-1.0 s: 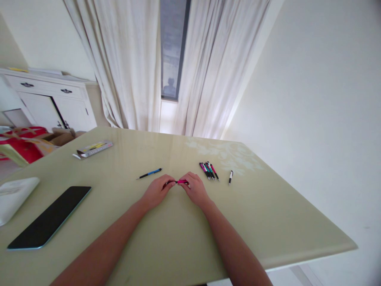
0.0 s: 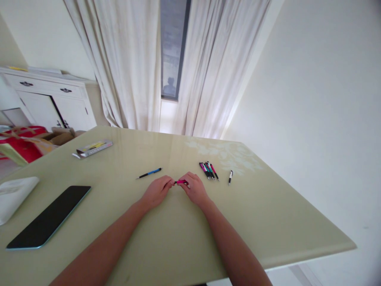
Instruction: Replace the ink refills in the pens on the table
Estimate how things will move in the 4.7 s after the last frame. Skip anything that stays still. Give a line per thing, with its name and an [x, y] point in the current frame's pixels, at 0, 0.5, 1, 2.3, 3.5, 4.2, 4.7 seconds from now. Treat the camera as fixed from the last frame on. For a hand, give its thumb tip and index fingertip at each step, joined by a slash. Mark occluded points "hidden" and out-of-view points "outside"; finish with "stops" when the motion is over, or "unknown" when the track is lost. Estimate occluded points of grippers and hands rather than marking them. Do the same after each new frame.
pink pen barrel: [183, 182] [182, 182] [182, 182] [183, 181] [191, 180] [186, 179] [186, 179]
black pen grip section: [175, 183] [174, 182] [171, 182] [173, 181] [164, 179] [163, 178] [164, 176]
left hand: [174, 181]/[174, 186] [174, 181]/[175, 184] [175, 183]/[177, 183] [172, 179]/[171, 186] [171, 178]/[172, 178] [170, 176]/[169, 178] [168, 176]/[169, 174]
right hand: [178, 183]/[179, 183] [178, 183]/[179, 183] [178, 183]/[179, 183] [179, 182]/[180, 182] [191, 173]/[191, 173] [187, 175]/[187, 178] [175, 184]/[178, 188]

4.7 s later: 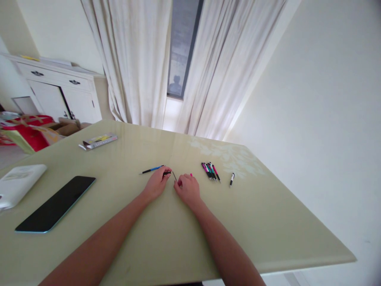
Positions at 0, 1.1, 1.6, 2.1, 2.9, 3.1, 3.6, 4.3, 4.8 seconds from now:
black pen grip section: [167, 173] [169, 176] [174, 176] [185, 176] [185, 176] [187, 180] [187, 181] [189, 177] [177, 177]
thin ink refill: [174, 176] [172, 183] [172, 183] [170, 178] [172, 176] [170, 174] [171, 173] [169, 171] [166, 169]
left hand: [170, 174]/[172, 172] [173, 176]/[173, 175] [176, 176]/[175, 173] [168, 170]/[170, 171] [172, 176]/[172, 177] [170, 168]/[169, 167] [174, 172]/[170, 171] [172, 171]/[169, 170] [168, 167]/[166, 166]
right hand: [177, 182]/[180, 186] [178, 181]/[180, 184] [176, 181]/[176, 182] [186, 179]/[188, 182] [183, 176]/[181, 177] [182, 177]/[180, 176] [179, 179]/[179, 176] [185, 177]/[187, 176] [182, 179]/[181, 174]

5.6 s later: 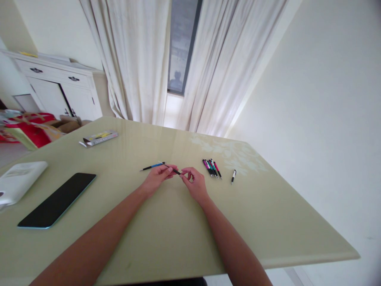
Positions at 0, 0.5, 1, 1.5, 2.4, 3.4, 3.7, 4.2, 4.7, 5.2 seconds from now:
pink pen barrel: hidden [194, 174] [188, 172] [185, 176] [184, 176] [187, 174] stops
black pen grip section: [177, 172] [174, 178] [169, 176] [170, 177] [169, 174] [176, 172] stops
thin ink refill: [168, 167] [172, 168] [176, 173] hidden hidden hidden hidden hidden hidden hidden
left hand: [173, 169]/[176, 168] [174, 169]/[172, 164] [175, 174]/[178, 174] [178, 178]/[176, 175] [176, 172]/[176, 170] [172, 171]/[171, 168] [174, 171]/[172, 166] [172, 168]/[172, 170] [173, 171]/[173, 173] [173, 171]/[173, 170]
right hand: [182, 175]/[182, 171] [192, 174]/[194, 170] [187, 171]/[182, 170] [182, 177]/[179, 175] [183, 174]/[182, 180] [185, 173]/[184, 176] stops

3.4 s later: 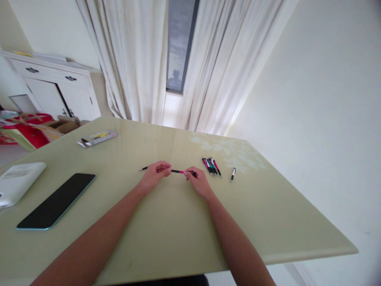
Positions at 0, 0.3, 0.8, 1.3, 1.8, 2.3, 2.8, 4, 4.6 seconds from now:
pink pen barrel: [187, 173] [187, 173] [187, 173] [187, 173] [187, 173] [187, 172] [188, 172] [189, 168] [223, 167]
black pen grip section: [176, 171] [175, 170] [175, 170] [177, 172] [177, 172] [176, 171] [178, 170] [180, 178] [201, 175]
blue pen barrel: [149, 167] [149, 167] [149, 167] [149, 167] [149, 167] [149, 167] [149, 167] [149, 167] [166, 167]
black pen grip section: [145, 168] [145, 168] [145, 168] [145, 168] [145, 168] [145, 168] [145, 168] [145, 168] [161, 170]
left hand: [172, 170]/[170, 167] [174, 170]/[171, 165] [172, 167]/[171, 169] [173, 170]/[173, 172] [173, 170]/[173, 169] [172, 168]/[173, 174] [174, 170]/[175, 176] [180, 179]/[181, 180] [160, 168]/[164, 167]
right hand: [184, 172]/[184, 175] [185, 171]/[184, 178] [185, 171]/[184, 176] [185, 171]/[184, 176] [185, 170]/[184, 177] [185, 170]/[185, 177] [188, 167]/[186, 175] [183, 171]/[184, 174] [222, 167]/[222, 165]

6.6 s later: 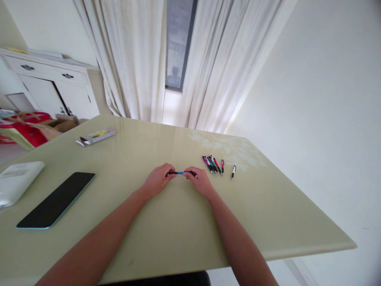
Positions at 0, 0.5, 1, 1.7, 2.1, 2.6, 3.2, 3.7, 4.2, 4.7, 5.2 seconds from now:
blue pen barrel: [184, 173] [184, 173] [184, 171] [192, 165] stops
thin ink refill: hidden hidden [176, 171] [173, 166] [177, 169] [179, 171] [178, 169] [170, 179] stops
right hand: [184, 173]/[183, 175] [184, 174]/[182, 175] [186, 172]/[184, 173] [192, 166]/[191, 167] [185, 172]/[186, 170] [185, 171]/[184, 172] [188, 170]/[189, 173] [178, 174]/[176, 178] [178, 177]/[176, 179] [181, 175]/[182, 177] [179, 176]/[179, 178]

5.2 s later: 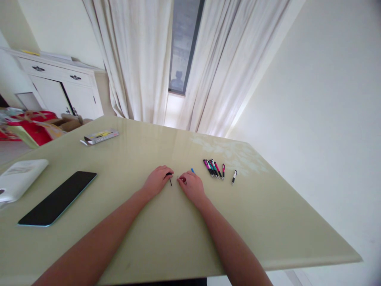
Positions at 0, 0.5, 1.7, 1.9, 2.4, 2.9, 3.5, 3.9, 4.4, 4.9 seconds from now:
black pen grip section: [169, 175] [170, 174] [184, 174] [182, 173] [187, 174] [184, 175] [187, 175] [184, 174] [182, 171] [179, 173]
thin ink refill: [171, 182] [171, 182] [171, 182] [166, 176] [170, 172] [177, 171] [177, 173] [175, 171] [173, 170] [169, 174]
left hand: [172, 174]/[174, 175] [176, 172]/[173, 171] [174, 175]/[166, 179] [172, 177]/[167, 175] [167, 173]/[168, 173] [169, 173]/[178, 170] [170, 174]/[178, 173] [170, 173]/[178, 173] [167, 170]/[173, 170] [173, 173]/[175, 170]
right hand: [179, 179]/[179, 181] [176, 178]/[175, 177] [186, 173]/[187, 176] [180, 175]/[183, 177] [183, 173]/[182, 174] [184, 171]/[181, 170] [181, 173]/[178, 173] [184, 171]/[183, 170] [185, 173]/[180, 171] [181, 174]/[176, 173]

